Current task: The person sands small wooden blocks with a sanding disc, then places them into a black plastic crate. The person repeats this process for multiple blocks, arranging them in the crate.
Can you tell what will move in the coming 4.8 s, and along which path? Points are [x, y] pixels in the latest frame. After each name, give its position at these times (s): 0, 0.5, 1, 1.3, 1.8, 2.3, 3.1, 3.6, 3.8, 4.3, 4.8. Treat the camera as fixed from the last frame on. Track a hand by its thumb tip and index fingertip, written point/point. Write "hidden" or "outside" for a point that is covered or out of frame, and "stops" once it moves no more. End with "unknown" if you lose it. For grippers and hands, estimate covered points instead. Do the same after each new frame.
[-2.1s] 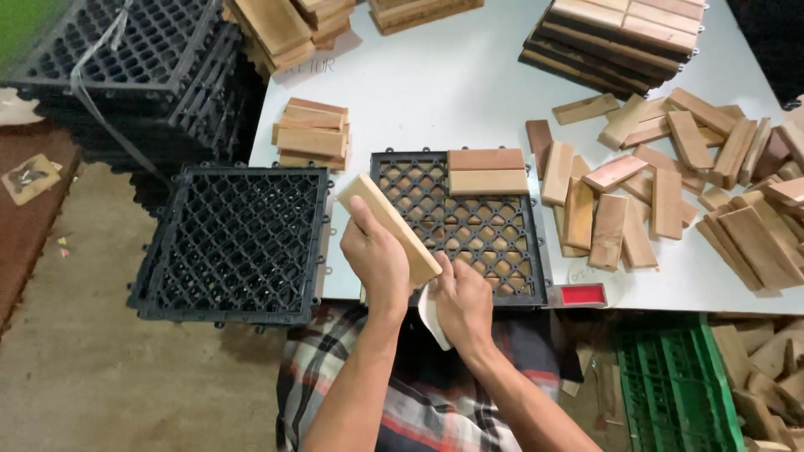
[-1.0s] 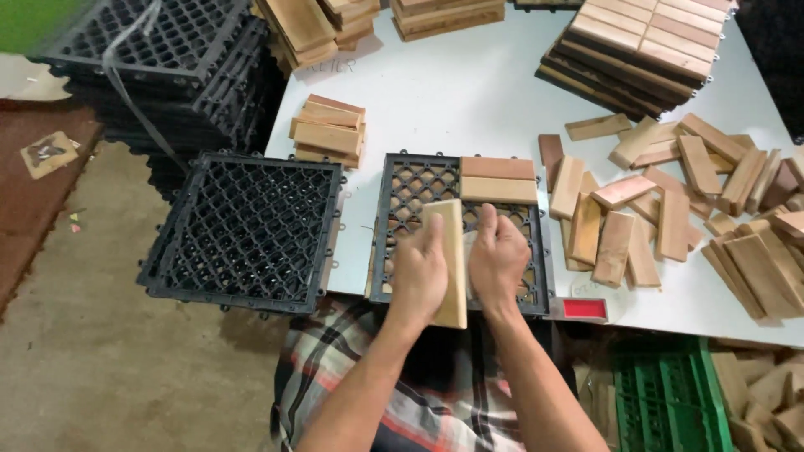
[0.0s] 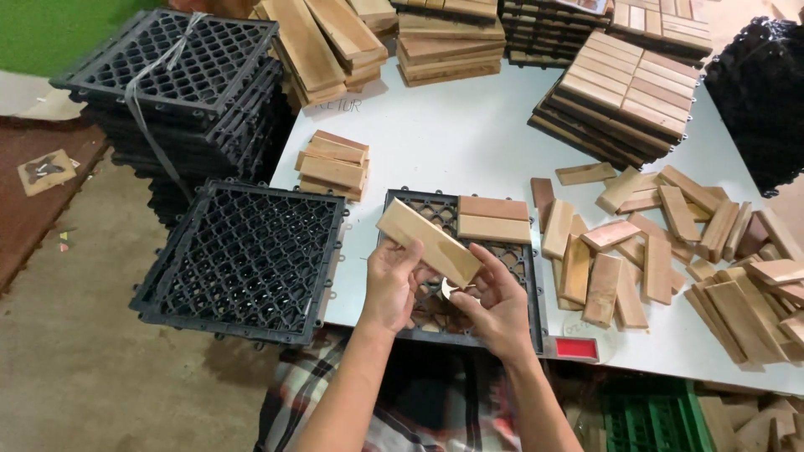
light wooden block: [430, 242] [478, 251] [481, 257] [486, 282] [505, 268] [495, 256] [495, 246] [495, 243] [491, 245] [515, 246] [499, 248]
round sanding disc: [450, 290] [467, 292] stops
pinkish wooden block: [602, 290] [602, 290] [602, 290] [602, 290] [602, 290] [602, 290] [602, 290] [602, 290] [602, 290] [602, 290] [607, 272]
left hand: [424, 237]/[422, 234] [435, 265]/[420, 217] [452, 277]/[434, 235] [458, 269]/[438, 286] [465, 256]/[451, 280] [463, 269]/[449, 242] [475, 259]/[445, 228] [495, 257]/[479, 211] [493, 258]/[480, 213] [519, 244]/[512, 210] [614, 313]/[602, 268]
right hand: [453, 296]/[475, 243] [516, 286]/[545, 238] [515, 285]/[530, 240] [533, 280]/[520, 306] [565, 278]/[548, 276] [523, 272]/[526, 251] [505, 260]/[537, 237] [497, 268]/[513, 239] [484, 256]/[507, 236] [533, 251]/[545, 220] [608, 308]/[636, 298]

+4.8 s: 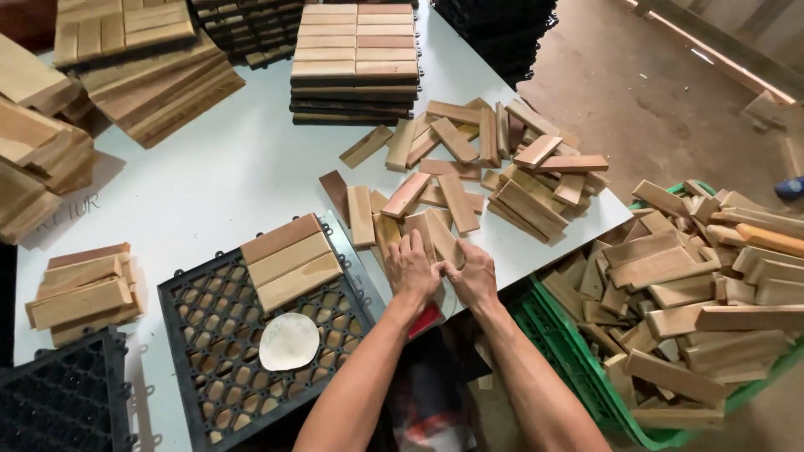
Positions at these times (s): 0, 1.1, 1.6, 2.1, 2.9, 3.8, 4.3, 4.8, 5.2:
round sanding disc: [289, 342] [289, 342] [289, 342] [289, 342] [272, 344] [232, 347] [236, 343] [259, 340] [276, 339]
tan wooden block: [443, 240] [235, 315] [203, 364] [203, 351] [220, 351] [232, 355] [239, 357] [245, 358] [254, 359]
pinkish wooden block: [418, 236] [430, 255] stops
left hand: [445, 266]/[416, 232] [204, 342]/[177, 305] [170, 358]/[158, 329] [176, 345]/[182, 328] [242, 349]/[231, 351] [251, 357]/[251, 367] [266, 361]/[258, 364] [253, 362]/[254, 373] [254, 365]/[259, 376]
right hand: [438, 265]/[456, 241] [293, 320]/[300, 266] [243, 399]/[275, 349] [272, 371]/[276, 335] [285, 365]/[281, 336] [242, 361]/[203, 325] [214, 318]/[204, 310] [250, 301]/[238, 308] [238, 310]/[216, 324]

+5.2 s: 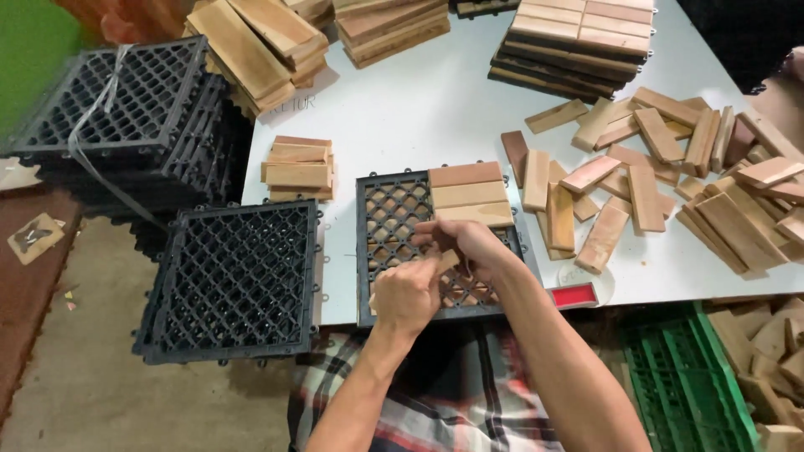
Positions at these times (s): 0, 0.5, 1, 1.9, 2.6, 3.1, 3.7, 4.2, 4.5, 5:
round sanding disc: [460, 255] [459, 249] hidden hidden [470, 287] [457, 315] [457, 328] [453, 325] [456, 300] [461, 281]
tan wooden block: [443, 262] [433, 256] [422, 268] [430, 271] [420, 278] [425, 297] [434, 319] [430, 310] [431, 267] [428, 294]
left hand: [435, 269]/[434, 280] [428, 262]/[433, 261] [425, 275]/[426, 285] [426, 281]/[427, 268] [430, 269]/[422, 242] [407, 259]/[412, 244] [407, 274]/[416, 269] [435, 297]/[446, 266] [435, 290]/[430, 252] [431, 301]/[432, 304]
right hand: [439, 219]/[411, 225] [462, 211]/[445, 203] [430, 227]/[416, 215] [456, 215]/[443, 205] [454, 250]/[446, 235] [437, 275]/[435, 267] [445, 286]/[446, 287] [448, 282]/[447, 278] [483, 254]/[460, 255] [424, 214]/[432, 233]

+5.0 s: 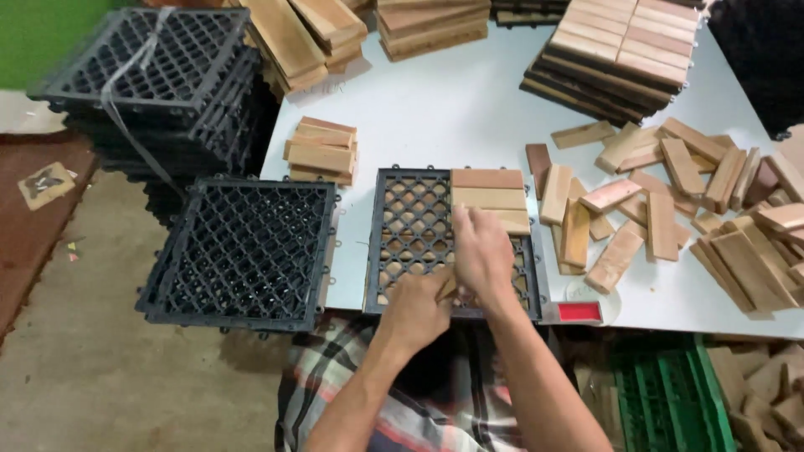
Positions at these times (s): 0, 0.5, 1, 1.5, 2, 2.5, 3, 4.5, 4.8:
round sanding disc: [487, 275] [489, 261] [502, 263] [496, 297] [491, 299] stops
tan wooden block: [446, 288] [445, 293] [441, 292] [438, 314] [431, 306] [424, 272] [411, 251] [463, 251] [483, 258]
left hand: [448, 294]/[449, 297] [458, 299]/[464, 286] [459, 302]/[464, 296] [427, 255]/[461, 285] [411, 238]/[452, 260] [374, 224]/[418, 223] [342, 231]/[376, 202] [430, 275]/[401, 221] [443, 275]/[421, 220]
right hand: [452, 207]/[455, 229] [485, 192]/[470, 215] [496, 199]/[506, 242] [493, 226]/[483, 258] [502, 232]/[481, 261] [483, 225]/[490, 243] [444, 299]/[463, 251] [524, 275]/[535, 232] [542, 294]/[561, 241]

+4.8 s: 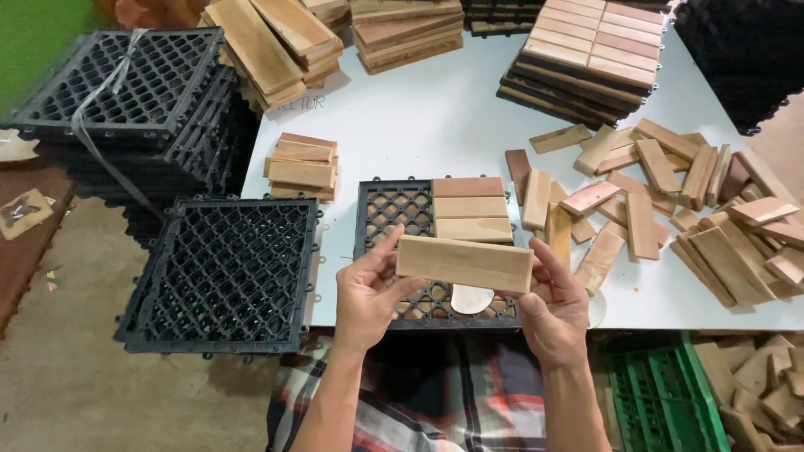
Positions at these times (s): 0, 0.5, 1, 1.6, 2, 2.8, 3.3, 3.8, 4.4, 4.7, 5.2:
round sanding disc: [471, 299] [471, 299] [471, 299] [465, 284] [460, 267] [436, 255] [421, 264] [436, 250] [444, 246] [446, 252] [432, 248]
tan wooden block: [464, 264] [498, 270] [501, 268] [411, 268] [410, 292] [427, 282] [414, 269] [432, 290] [437, 302] [440, 302] [426, 280]
left hand: [424, 283]/[400, 229] [440, 298]/[428, 241] [446, 305]/[432, 241] [406, 253]/[421, 239] [429, 288]/[426, 276] [430, 287]/[423, 294] [423, 273]/[414, 277] [438, 298]/[432, 294] [439, 313]/[439, 306] [450, 307]/[449, 298] [437, 281]/[431, 277]
right hand: [523, 296]/[540, 243] [572, 299]/[570, 247] [570, 291]/[570, 244] [444, 300]/[472, 256] [457, 286]/[466, 258] [437, 281]/[446, 239] [425, 294]/[426, 254] [443, 281]/[442, 244] [447, 268]/[446, 232] [451, 272]/[449, 237] [439, 281]/[434, 245]

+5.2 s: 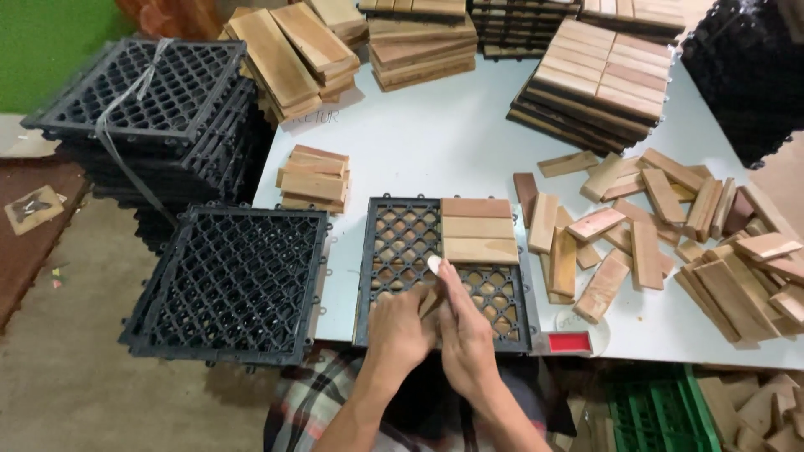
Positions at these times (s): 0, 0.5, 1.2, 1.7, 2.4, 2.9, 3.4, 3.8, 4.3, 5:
round sanding disc: [438, 271] [455, 266] [447, 270] [449, 268] [444, 260] [466, 258] [431, 261] [454, 267] [451, 258] [425, 273]
tan wooden block: [430, 301] [447, 319] [441, 321] [437, 312] [430, 298] [430, 292] [424, 294] [434, 292] hidden hidden
left hand: [441, 303]/[435, 299] [450, 327]/[452, 319] [447, 312]/[440, 322] [440, 317]/[436, 313] [441, 297]/[439, 302] [446, 306]/[432, 312] [443, 291]/[433, 294] [445, 296]/[444, 281] [459, 304]/[452, 303] [446, 297]/[435, 305]
right hand: [444, 303]/[440, 267] [456, 283]/[453, 251] [449, 295]/[449, 261] [447, 293]/[451, 257] [445, 293]/[451, 255] [473, 270]/[451, 269] [436, 299]/[433, 260] [455, 286]/[454, 249] [450, 284]/[449, 247] [428, 300]/[423, 260]

